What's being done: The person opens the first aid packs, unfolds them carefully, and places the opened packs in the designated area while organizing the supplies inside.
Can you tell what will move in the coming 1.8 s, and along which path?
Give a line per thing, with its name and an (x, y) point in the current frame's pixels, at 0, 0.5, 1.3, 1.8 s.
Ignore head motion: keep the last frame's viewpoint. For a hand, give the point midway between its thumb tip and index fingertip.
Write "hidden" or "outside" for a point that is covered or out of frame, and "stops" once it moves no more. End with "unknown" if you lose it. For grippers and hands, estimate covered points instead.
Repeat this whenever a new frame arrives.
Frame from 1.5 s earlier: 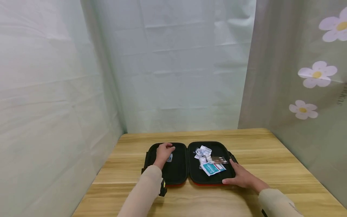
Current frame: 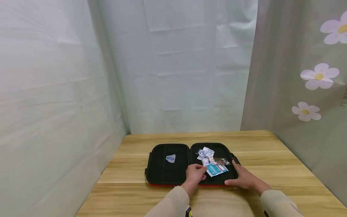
teal and white flat packet: (217, 169) (217, 169) (217, 168) (206, 166)
left hand: (201, 169) (202, 171) (204, 170) (191, 161)

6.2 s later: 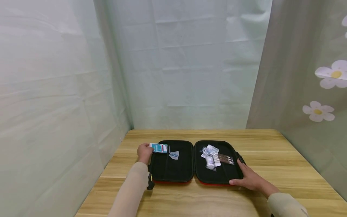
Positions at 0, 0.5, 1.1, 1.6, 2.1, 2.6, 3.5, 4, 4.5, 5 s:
teal and white flat packet: (159, 148) (161, 146) (163, 146) (161, 145) (162, 146) (165, 146) (174, 147) (176, 147) stops
left hand: (144, 147) (146, 147) (148, 145) (145, 146) (145, 145) (151, 146) (158, 147) stops

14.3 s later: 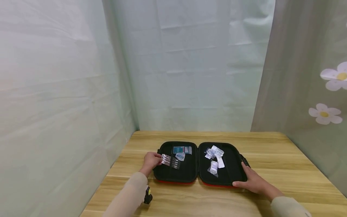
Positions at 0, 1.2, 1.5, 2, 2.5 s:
clear pack of brown cotton swabs: (170, 162) (182, 165) stops
left hand: (156, 160) (163, 161) (162, 158) (167, 151) unknown

